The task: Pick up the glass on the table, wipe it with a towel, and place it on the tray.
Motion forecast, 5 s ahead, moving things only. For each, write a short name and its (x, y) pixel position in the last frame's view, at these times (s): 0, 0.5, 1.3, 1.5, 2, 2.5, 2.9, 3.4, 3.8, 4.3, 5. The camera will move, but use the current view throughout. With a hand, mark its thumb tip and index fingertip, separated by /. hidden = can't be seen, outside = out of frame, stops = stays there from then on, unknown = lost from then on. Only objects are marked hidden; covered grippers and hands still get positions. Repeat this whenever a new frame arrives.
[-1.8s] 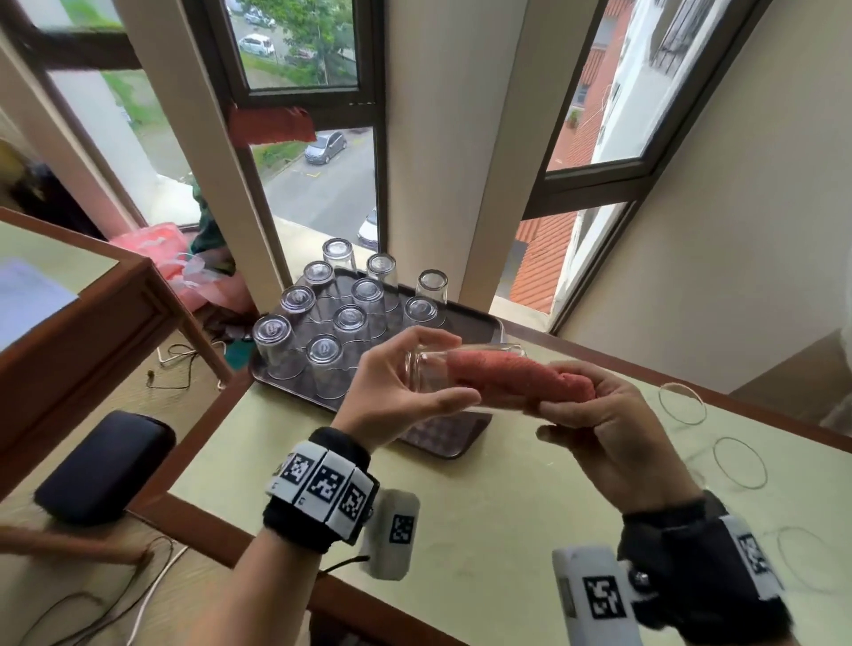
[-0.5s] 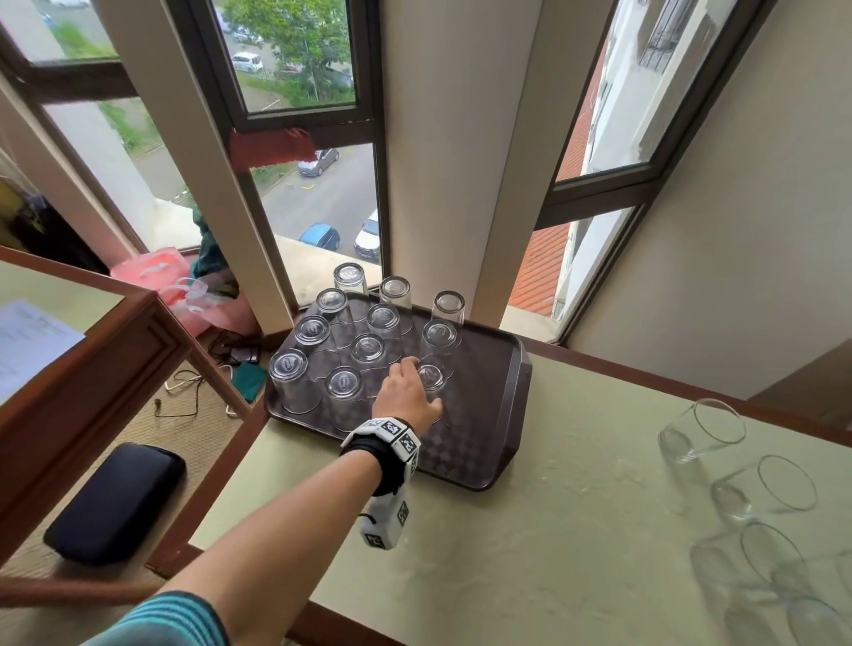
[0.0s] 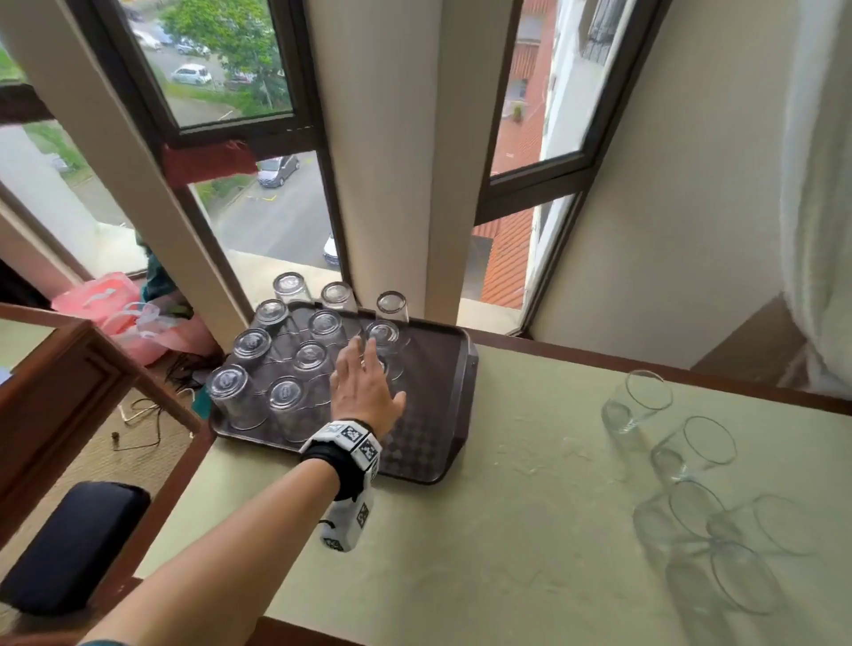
clear drinking glass: (636, 402) (636, 402) hidden hidden hidden hidden (479, 423) (510, 428) (557, 430) (599, 429) (599, 444)
red towel: hidden hidden hidden hidden hidden hidden (545, 424) (554, 435) (590, 448) (627, 439) (628, 458)

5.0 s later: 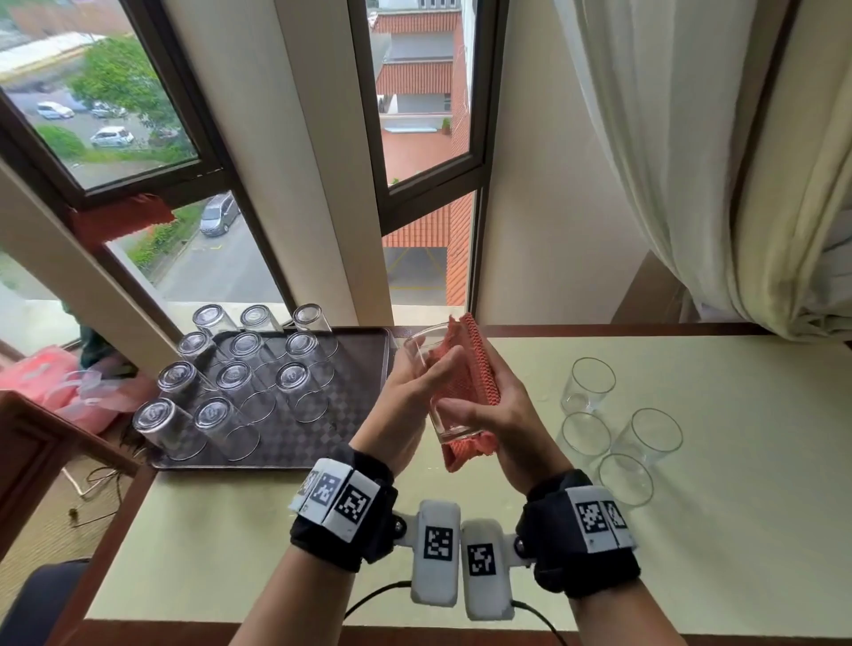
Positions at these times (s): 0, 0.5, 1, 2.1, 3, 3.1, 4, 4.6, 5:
clear drinking glass: (446, 382) (444, 379) (433, 371) (437, 372) (425, 374) (428, 373) (416, 363) (443, 363) (441, 368)
red towel: (467, 388) (463, 387) (458, 381) (456, 381) (444, 386) (446, 385) (440, 382) (455, 377) (456, 386)
left hand: (466, 354)/(458, 337) (469, 361)/(433, 336) (461, 354)/(451, 329) (452, 351)/(424, 326) (440, 354)/(402, 321) (431, 357)/(422, 329) (426, 341)/(421, 318) (432, 347)/(405, 313) (436, 357)/(432, 317)
right hand: (435, 408)/(448, 334) (429, 415)/(452, 332) (422, 413)/(442, 327) (425, 407)/(438, 330) (414, 413)/(429, 328) (423, 415)/(428, 335) (419, 408)/(419, 329) (433, 391)/(442, 322) (439, 408)/(445, 333)

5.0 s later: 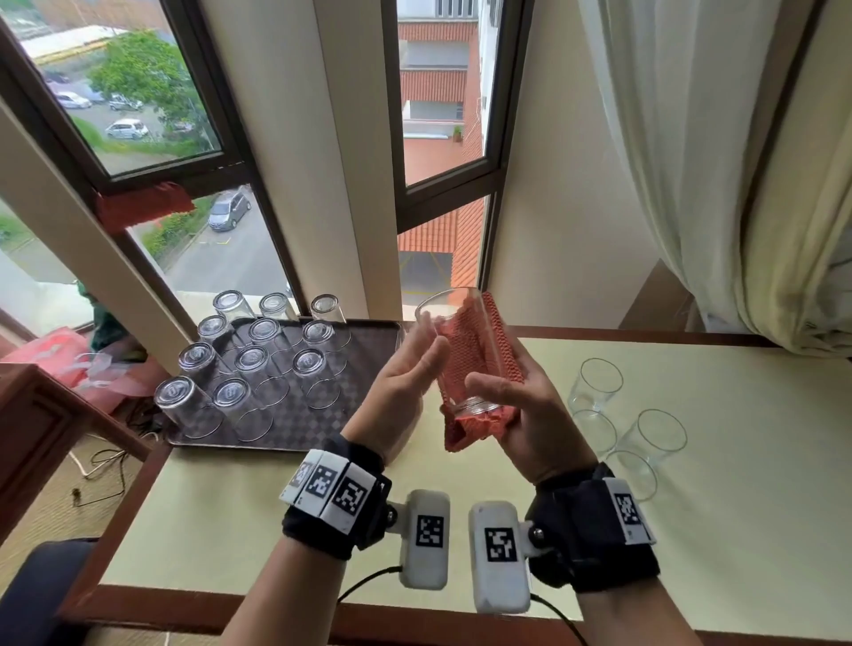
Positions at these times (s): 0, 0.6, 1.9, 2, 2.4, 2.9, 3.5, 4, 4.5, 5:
clear drinking glass: (463, 352) (461, 361) (453, 358) (449, 357) (450, 358) (473, 371) (471, 350) (455, 342) (465, 351) (470, 364)
red towel: (477, 369) (482, 375) (475, 361) (468, 363) (467, 365) (501, 381) (513, 323) (503, 316) (503, 325) (497, 333)
left hand: (461, 338)/(454, 304) (459, 360)/(454, 323) (457, 345)/(452, 325) (463, 335)/(459, 325) (458, 332)/(450, 319) (475, 403)/(443, 314) (489, 391)/(440, 303) (481, 381)/(435, 314) (490, 394)/(446, 319) (474, 400)/(445, 323)
right hand: (461, 387)/(467, 321) (460, 386)/(474, 310) (462, 343)/(469, 294) (453, 340)/(459, 297) (456, 341)/(462, 296) (490, 401)/(465, 351) (531, 322)/(507, 305) (533, 322)/(502, 302) (531, 322)/(497, 317) (532, 328)/(492, 319)

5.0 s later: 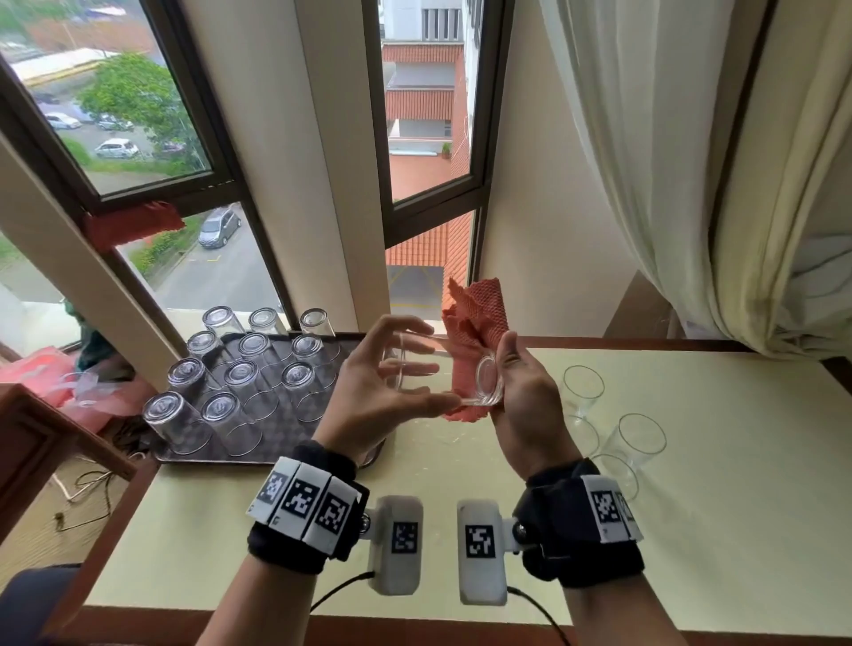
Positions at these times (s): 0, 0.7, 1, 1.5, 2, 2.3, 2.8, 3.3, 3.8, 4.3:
clear drinking glass: (449, 370) (437, 364) (445, 359) (479, 376) (457, 367) (446, 404) (444, 388) (433, 355) (417, 335) (444, 355)
red towel: (475, 341) (477, 348) (487, 370) (504, 361) (479, 397) (476, 416) (485, 391) (493, 344) (480, 338) (490, 362)
left hand: (453, 404)/(426, 332) (452, 395)/(413, 332) (471, 392)/(422, 334) (501, 424)/(472, 350) (465, 365)/(463, 344) (449, 408)/(436, 335) (444, 409)/(422, 359) (448, 386)/(406, 344) (443, 365)/(401, 331) (456, 385)/(421, 342)
right hand: (508, 335)/(471, 327) (513, 350)/(474, 329) (506, 345)/(477, 342) (476, 377)/(490, 340) (455, 396)/(447, 355) (461, 426)/(437, 396) (466, 391)/(446, 350) (515, 324)/(493, 317) (483, 338)/(473, 355) (510, 344)/(522, 329)

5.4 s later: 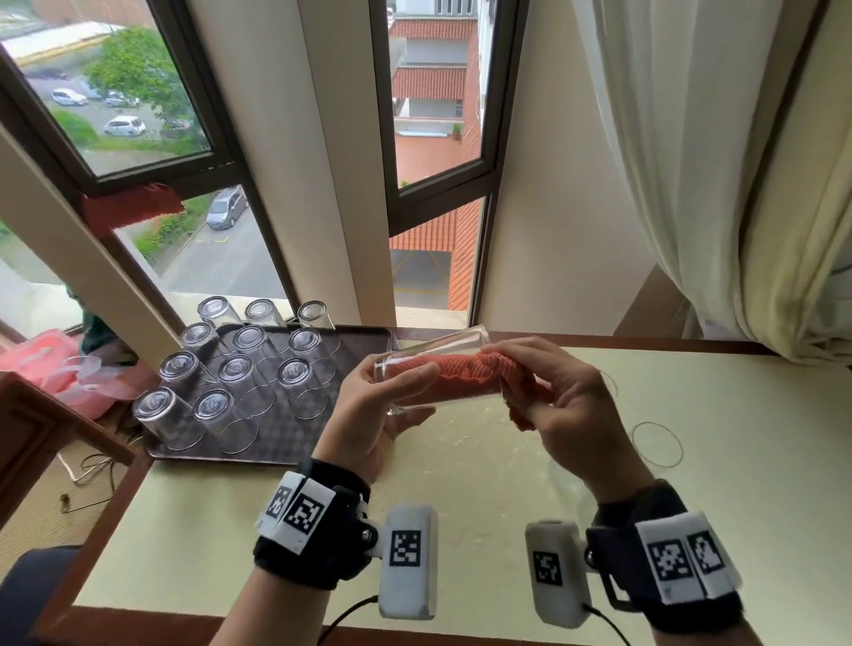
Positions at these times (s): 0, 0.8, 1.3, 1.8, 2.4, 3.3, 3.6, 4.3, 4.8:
clear drinking glass: (434, 368) (434, 371) (415, 367) (418, 373) (413, 372) (399, 377) (407, 384) (396, 362) (423, 332)
red towel: (477, 377) (447, 377) (430, 372) (435, 383) (427, 381) (415, 386) (423, 388) (414, 368) (437, 337)
left hand: (434, 382)/(420, 351) (449, 406)/(402, 349) (417, 378)/(411, 357) (424, 389)/(416, 361) (424, 401)/(404, 354) (403, 410)/(392, 364) (411, 428)/(396, 354) (400, 385)/(394, 343) (442, 371)/(413, 317)
right hand: (510, 399)/(481, 355) (452, 398)/(452, 361) (464, 403)/(435, 364) (472, 412)/(443, 372) (435, 399)/(427, 367) (431, 424)/(415, 380) (437, 416)/(424, 379) (426, 397)/(409, 362) (456, 364)/(439, 330)

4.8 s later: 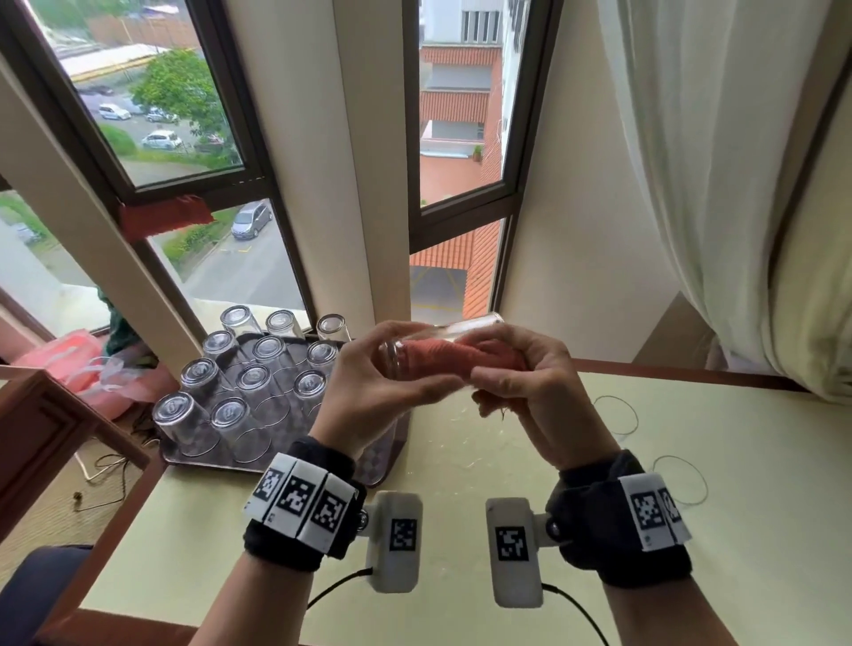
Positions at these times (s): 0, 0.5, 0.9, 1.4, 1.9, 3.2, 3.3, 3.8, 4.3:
clear drinking glass: (445, 352) (493, 343) (492, 341) (479, 360) (471, 353) (420, 372) (422, 373) (429, 378) (413, 380)
red towel: (459, 358) (508, 349) (508, 352) (496, 369) (482, 362) (431, 374) (435, 376) (444, 385) (434, 387)
left hand: (463, 392)/(435, 336) (509, 376)/(486, 325) (501, 379)/(481, 328) (487, 376)/(472, 337) (491, 398)/(461, 325) (437, 402)/(408, 345) (442, 414)/(411, 346) (442, 414)/(423, 359) (422, 401)/(413, 369)
right hand: (477, 386)/(461, 351) (514, 381)/(506, 343) (527, 389)/(508, 348) (498, 398)/(495, 361) (487, 395)/(481, 351) (435, 396)/(429, 365) (435, 395)/(435, 366) (467, 417)/(450, 380) (460, 413)/(438, 377)

